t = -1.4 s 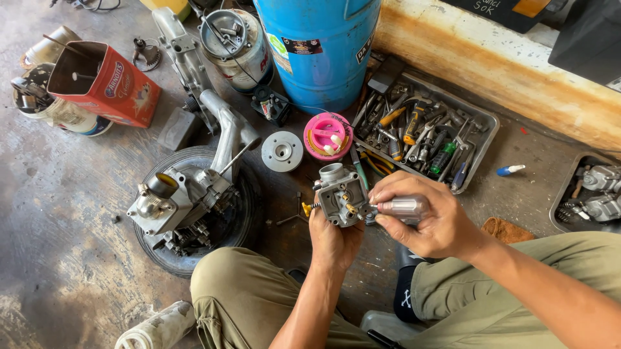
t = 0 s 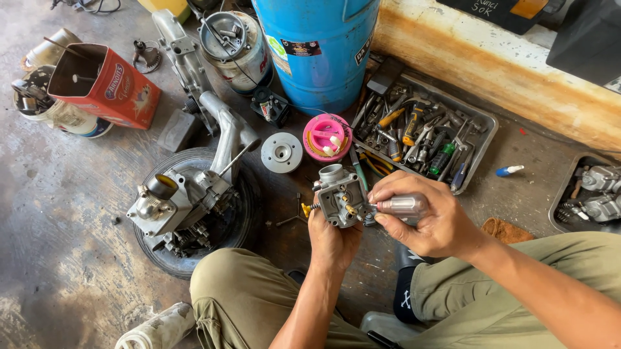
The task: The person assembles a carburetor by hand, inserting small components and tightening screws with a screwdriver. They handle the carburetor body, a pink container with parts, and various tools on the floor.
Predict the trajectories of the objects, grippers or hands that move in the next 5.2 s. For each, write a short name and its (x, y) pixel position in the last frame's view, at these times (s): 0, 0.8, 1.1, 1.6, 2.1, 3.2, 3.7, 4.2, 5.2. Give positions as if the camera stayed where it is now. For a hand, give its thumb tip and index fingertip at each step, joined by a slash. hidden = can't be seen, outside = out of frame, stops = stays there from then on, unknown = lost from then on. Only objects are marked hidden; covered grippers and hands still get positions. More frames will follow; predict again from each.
silver carburetor body: (341, 198) (340, 198) (335, 196) (335, 187) (341, 186) (346, 178) (341, 178) (340, 179) (340, 185)
clear-handled screwdriver: (399, 206) (397, 208) (404, 222) (375, 245) (366, 248) (394, 210) (391, 208) (389, 210) (437, 191)
left hand: (333, 195)/(335, 190) (328, 191)/(336, 183) (332, 192)/(341, 190) (326, 185)/(331, 180) (330, 187)/(339, 186) (312, 184)/(349, 169) (325, 195)/(320, 161) (323, 199)/(316, 164) (317, 201)/(319, 168)
right hand: (379, 217)/(381, 200) (379, 221)/(379, 204) (389, 221)/(374, 202) (361, 240)/(354, 220) (359, 238)/(338, 217) (375, 223)/(372, 205) (369, 220)/(380, 200) (368, 218)/(377, 199) (419, 196)/(421, 184)

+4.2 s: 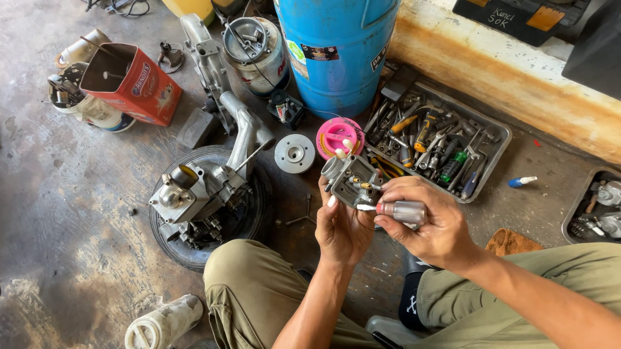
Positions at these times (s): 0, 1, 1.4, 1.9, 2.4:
silver carburetor body: (352, 180) (353, 186) (373, 187) (379, 190) (396, 179)
clear-handled screwdriver: (399, 210) (447, 194) (419, 206) (417, 209) (428, 196)
left hand: (335, 199)/(330, 165) (330, 200)/(333, 169) (312, 185)/(349, 165) (326, 181)/(370, 180) (360, 186)/(360, 160)
right hand: (378, 218)/(388, 199) (429, 198)/(432, 186) (382, 220)/(382, 157) (382, 223)/(383, 167) (389, 213)/(405, 158)

